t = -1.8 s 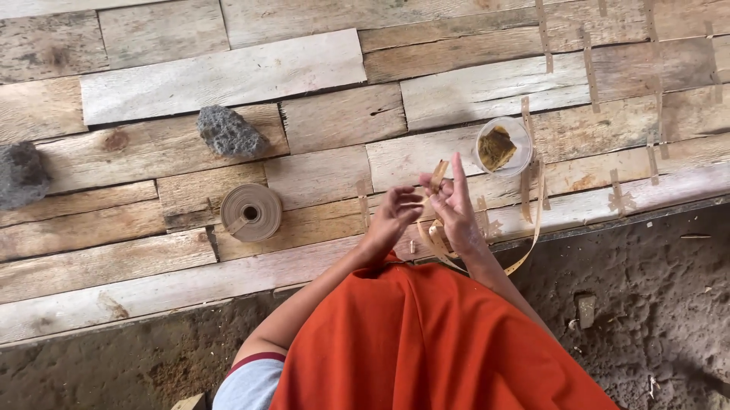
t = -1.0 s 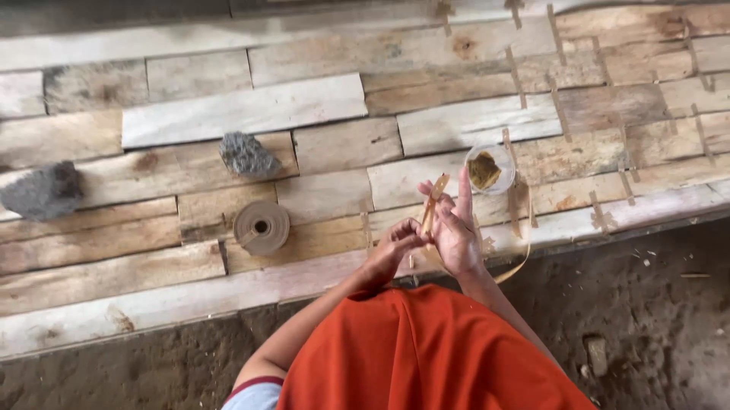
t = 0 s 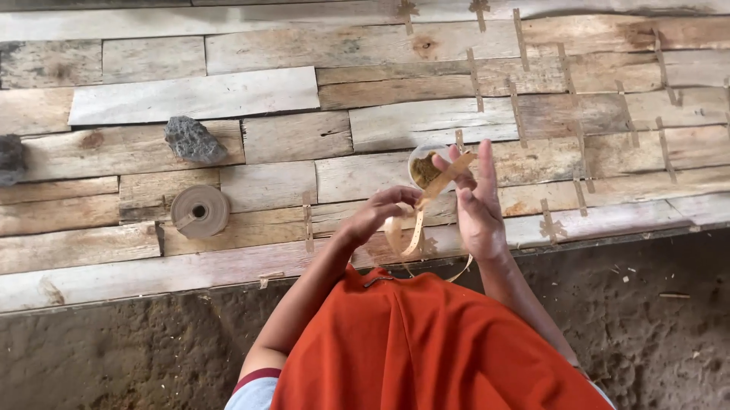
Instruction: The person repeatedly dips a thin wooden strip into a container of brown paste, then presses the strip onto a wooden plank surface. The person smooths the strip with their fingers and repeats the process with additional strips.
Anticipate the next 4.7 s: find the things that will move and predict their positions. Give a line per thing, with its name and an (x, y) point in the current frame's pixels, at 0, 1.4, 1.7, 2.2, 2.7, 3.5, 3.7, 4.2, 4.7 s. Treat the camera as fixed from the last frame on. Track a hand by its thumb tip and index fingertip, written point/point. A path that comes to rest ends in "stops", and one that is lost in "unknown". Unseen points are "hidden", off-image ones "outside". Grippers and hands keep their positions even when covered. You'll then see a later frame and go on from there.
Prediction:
long brown paper tape strip: (420, 207) (434, 164) (431, 162) (426, 169) (411, 194) (412, 212) (395, 227) (361, 250) (347, 258)
left hand: (405, 213)/(421, 194) (420, 180)/(418, 183) (417, 176)/(416, 182) (421, 174)/(419, 184) (415, 186)/(416, 194) (405, 230)/(413, 209) (384, 237)/(399, 213) (356, 232)/(359, 220) (331, 229)/(339, 212)
right hand: (468, 187)/(486, 136) (490, 130)/(481, 96) (518, 131)/(537, 93) (426, 195)/(424, 161) (433, 193)/(431, 150) (412, 174)/(401, 177) (388, 195)/(378, 191) (343, 211)/(340, 218) (330, 223)/(326, 227)

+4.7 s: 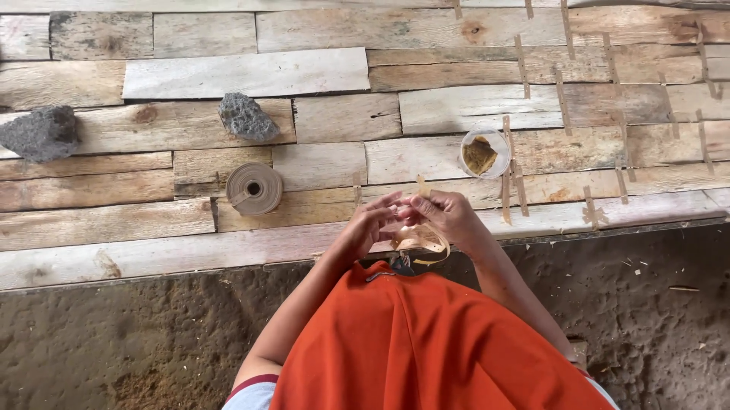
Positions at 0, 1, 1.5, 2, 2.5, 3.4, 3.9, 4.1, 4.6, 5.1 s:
long brown paper tape strip: (417, 236) (407, 204) (415, 193) (423, 189) (418, 189) (420, 164) (414, 164) (410, 153) (423, 162) (431, 163)
left hand: (397, 208)/(400, 192) (372, 226)/(376, 222) (399, 228)/(410, 227) (413, 230)/(422, 237) (412, 207)/(406, 215) (414, 196)/(409, 197) (424, 199)/(408, 181) (417, 198)/(416, 183) (424, 176)/(425, 172) (427, 180)/(424, 181)
right hand: (411, 200)/(402, 205) (452, 161)/(446, 146) (427, 162)/(426, 136) (439, 158)/(442, 122) (421, 186)/(413, 165) (415, 178)/(422, 174) (437, 162)/(429, 150) (443, 160)/(435, 145) (441, 165)/(431, 147) (446, 167)/(441, 152)

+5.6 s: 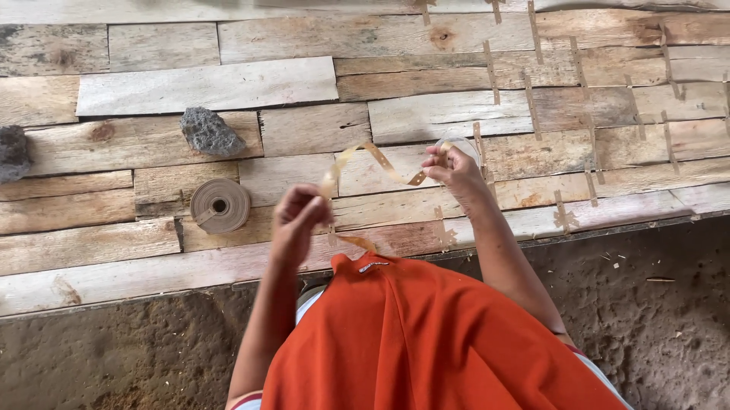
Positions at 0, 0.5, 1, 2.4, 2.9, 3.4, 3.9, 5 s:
long brown paper tape strip: (359, 150) (390, 231) (403, 207) (389, 215) (398, 217) (395, 223) (387, 247) (336, 214)
left hand: (320, 201)/(319, 196) (291, 246)/(288, 238) (403, 222)/(404, 227) (369, 176)/(378, 172) (400, 251)/(424, 239) (399, 268)/(420, 263) (390, 283)/(415, 279) (303, 168)/(319, 146)
right hand: (425, 172)/(428, 151) (432, 170)/(443, 129) (411, 193)/(422, 138) (399, 242)/(382, 245) (411, 218)/(379, 188) (416, 201)/(393, 165) (406, 173)/(396, 159) (342, 227)/(366, 188)

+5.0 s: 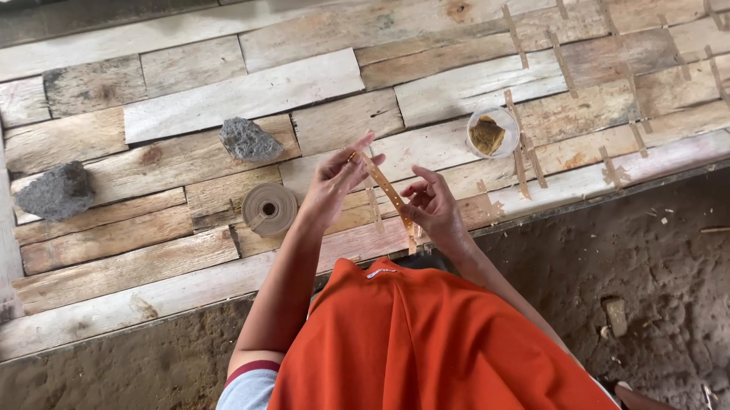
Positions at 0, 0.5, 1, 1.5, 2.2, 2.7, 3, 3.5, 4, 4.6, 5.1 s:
long brown paper tape strip: (394, 197) (385, 185) (389, 182) (386, 187) (385, 191) (387, 194) (388, 199) (395, 212) (395, 218) (396, 225) (395, 229)
short brown paper tape piece: hidden hidden hidden hidden hidden (374, 145) (375, 154) (379, 166) (379, 170) (377, 161) (377, 164)
left hand: (360, 154)/(370, 131) (358, 142)/(358, 126) (367, 133)/(370, 111) (368, 133)/(375, 115) (365, 132)/(370, 114) (358, 135)/(352, 111) (366, 144)/(375, 125) (377, 157)/(375, 135) (381, 166)/(380, 146) (387, 184)/(379, 147) (389, 190)/(379, 147)
right hand: (399, 209)/(416, 168) (398, 210)/(409, 170) (395, 189)/(408, 178) (387, 190)/(399, 179) stops

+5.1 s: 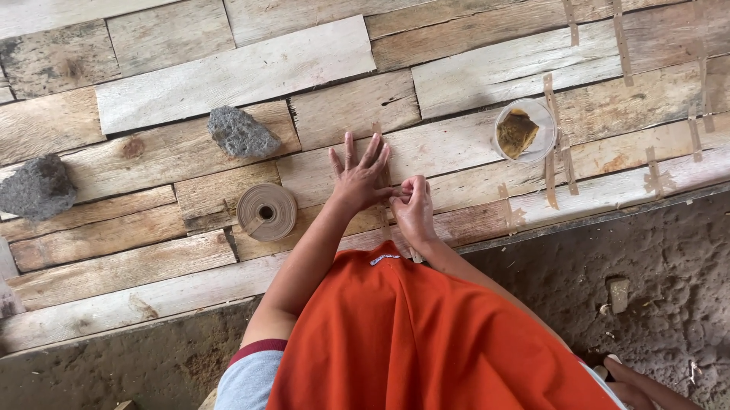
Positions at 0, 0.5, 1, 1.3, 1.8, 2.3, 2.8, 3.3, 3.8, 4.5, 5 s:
long brown paper tape strip: (401, 241) (398, 242) (413, 218) (422, 203) (437, 177) (441, 190) (427, 204) (460, 192) (474, 184) (525, 162) (549, 156)
left hand: (397, 197)/(388, 147) (390, 197)/(387, 144) (384, 145)/(384, 126) (377, 124)/(366, 103) (414, 138)/(409, 108) (433, 168)/(426, 139) (427, 196)/(431, 193) (459, 194)/(457, 196) (472, 176)/(474, 180) (530, 163)/(526, 155) (557, 156)/(556, 146)
right hand: (396, 199)/(406, 186) (384, 194)/(394, 183) (390, 197)/(410, 178) (393, 200)/(410, 178) (439, 182)/(436, 171) (457, 170)/(466, 144) (458, 179)/(473, 152) (512, 165)/(509, 141) (546, 155)/(567, 117) (551, 165)/(565, 143) (565, 145)/(587, 121)

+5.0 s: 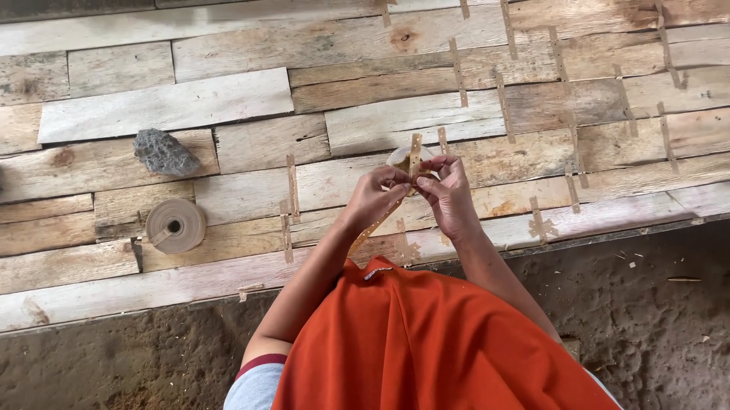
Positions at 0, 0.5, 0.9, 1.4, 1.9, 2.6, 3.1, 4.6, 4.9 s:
long brown paper tape strip: (406, 188) (406, 179) (401, 195) (406, 200) (411, 195) (418, 181) (424, 166) (427, 166) (415, 166)
left hand: (410, 188)/(412, 180) (402, 179)/(405, 174) (408, 189)/(408, 167) (412, 195)/(412, 193) (415, 174)/(417, 162) (426, 157)/(421, 144) (436, 152)/(432, 150) (391, 193)/(391, 201) (391, 184)/(393, 192)
right hand: (418, 180)/(437, 161) (414, 173)/(433, 155) (425, 171)/(444, 154) (435, 174)/(449, 163) (446, 165)/(462, 155) (449, 155)/(462, 145) (441, 162)/(456, 145) (499, 125)/(516, 100) (449, 157)/(453, 129)

